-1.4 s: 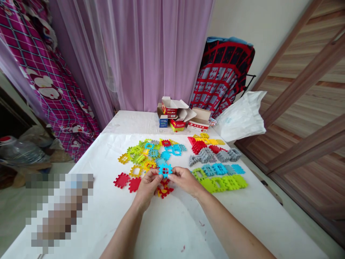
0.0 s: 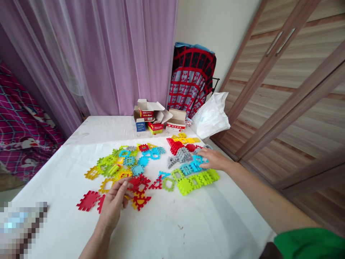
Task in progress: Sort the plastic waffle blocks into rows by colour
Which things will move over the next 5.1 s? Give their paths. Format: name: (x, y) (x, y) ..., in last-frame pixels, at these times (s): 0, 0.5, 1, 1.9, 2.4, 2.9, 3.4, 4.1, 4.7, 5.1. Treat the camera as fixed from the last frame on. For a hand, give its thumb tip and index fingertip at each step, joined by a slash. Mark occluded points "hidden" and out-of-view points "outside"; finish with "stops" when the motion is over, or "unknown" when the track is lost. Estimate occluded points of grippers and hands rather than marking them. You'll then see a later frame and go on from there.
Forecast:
left hand: (129, 182)/(131, 179) (131, 182)/(130, 180) (132, 182)/(130, 180) (131, 183)/(130, 181) (130, 183)/(130, 180) (121, 180)/(121, 180) (127, 188)/(129, 185) (156, 191)/(157, 186) (171, 193)/(170, 189) (169, 188)/(170, 186)
right hand: (200, 166)/(195, 158) (202, 170)/(195, 161) (201, 170)/(192, 162) (212, 190)/(209, 195) (212, 191)/(209, 197) (177, 191)/(173, 195) (174, 178)/(168, 178) (230, 139)/(224, 136) (247, 134)/(242, 130) (246, 134)/(240, 131)

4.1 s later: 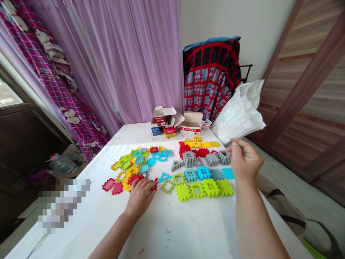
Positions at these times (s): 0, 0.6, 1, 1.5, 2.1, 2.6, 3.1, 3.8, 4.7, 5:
green square frame waffle block: (168, 186) (168, 186) (166, 181) (179, 176) stops
bright blue solid waffle block: (151, 161) (151, 161) (151, 161) (151, 161) (151, 161) (151, 161) (151, 161) (151, 161) (156, 157) (174, 160)
left hand: (154, 190)/(157, 185) (168, 194)/(167, 191) (164, 189)/(166, 187) (175, 182)/(177, 180) (166, 186)/(170, 185) (165, 183)/(169, 181) (161, 180)/(161, 175) (154, 169)/(153, 166) (156, 157)/(156, 159) (173, 162)/(169, 165)
right hand: (234, 142)/(230, 139) (251, 136)/(246, 131) (248, 136)/(243, 132) (249, 136)/(244, 131) (253, 136)/(247, 131) (252, 136)/(247, 131) (251, 136)/(245, 131) (243, 137)/(239, 132) (236, 138)/(232, 134) (191, 162)/(188, 145)

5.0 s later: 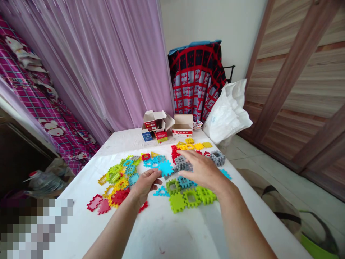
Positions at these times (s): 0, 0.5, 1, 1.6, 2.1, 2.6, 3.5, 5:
bright blue solid waffle block: (165, 168) (179, 178) (224, 173) (223, 174) (224, 174) (228, 174) (225, 176) (225, 176)
left hand: (164, 171)/(161, 174) (175, 177)/(172, 183) (146, 189)/(147, 180) (138, 196)/(140, 188) (138, 195)/(140, 187) (138, 196)/(141, 187) (134, 187)/(136, 179) (131, 185)/(135, 186)
right hand: (183, 169)/(178, 151) (185, 187)/(178, 172) (231, 178)/(226, 167) (229, 182)/(221, 170) (231, 182)/(221, 171) (235, 182)/(225, 171) (217, 168)/(212, 167) (142, 179)/(141, 182)

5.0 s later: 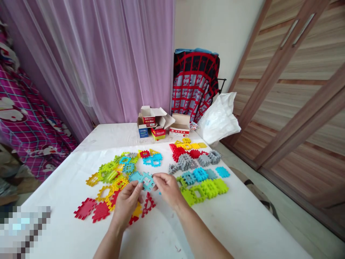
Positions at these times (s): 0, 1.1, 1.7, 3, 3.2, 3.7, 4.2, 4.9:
pale blue window waffle block: (147, 181) (191, 175) (190, 177) stops
pale blue solid waffle block: (135, 177) (135, 177) (135, 177) (135, 177) (135, 177) (134, 180) (141, 177) (159, 193)
left hand: (143, 184)/(141, 185) (145, 184)/(149, 186) (145, 183)/(148, 186) (119, 178)/(123, 178) (102, 181)/(106, 179) (102, 181)/(107, 179) unknown
right hand: (154, 177)/(151, 180) (197, 183)/(191, 170) (196, 183)/(190, 171) (200, 187)/(192, 187) (186, 186)/(181, 188) (137, 186)/(134, 179) (145, 173)/(143, 171) (165, 204)/(162, 186)

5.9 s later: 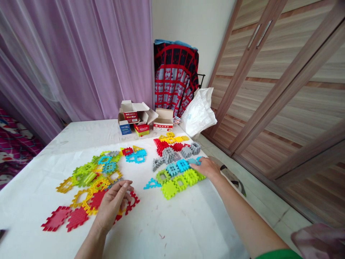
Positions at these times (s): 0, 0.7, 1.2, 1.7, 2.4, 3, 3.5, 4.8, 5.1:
left hand: (130, 183)/(132, 184) (130, 184)/(131, 184) (129, 183)/(130, 183) (86, 184)/(86, 180) (70, 193)/(63, 187) (81, 188)/(76, 182) (98, 183)/(98, 176) (151, 192)/(152, 184) (145, 191)/(145, 191)
right hand: (191, 164)/(199, 162) (198, 162)/(195, 162) (197, 161)/(194, 161) (160, 162)/(156, 161) (83, 172)/(86, 165) (129, 150)/(131, 147) (146, 151)/(145, 152) (235, 131)/(235, 131) (236, 131)/(236, 131)

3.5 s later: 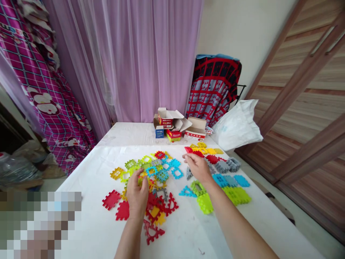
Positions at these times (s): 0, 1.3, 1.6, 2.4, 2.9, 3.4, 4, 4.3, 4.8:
blue square frame waffle block: (177, 173) (177, 173) (177, 173) (177, 173) (180, 172) (195, 173) (209, 181) (214, 169) (216, 170)
left hand: (144, 177)/(143, 170) (187, 199)/(188, 191) (182, 196)/(181, 196) (180, 184)/(178, 183) (181, 176)/(180, 176) (194, 175)/(190, 178) (212, 178)/(201, 181) (219, 172)/(209, 178) (218, 167)/(212, 175)
right hand: (186, 157)/(182, 158) (305, 153)/(306, 153) (305, 153)/(307, 153) (305, 153)/(308, 153) (309, 154)/(312, 153) (237, 160)/(229, 157) (212, 179)/(201, 171) (220, 171)/(212, 163) (223, 178)/(220, 169)

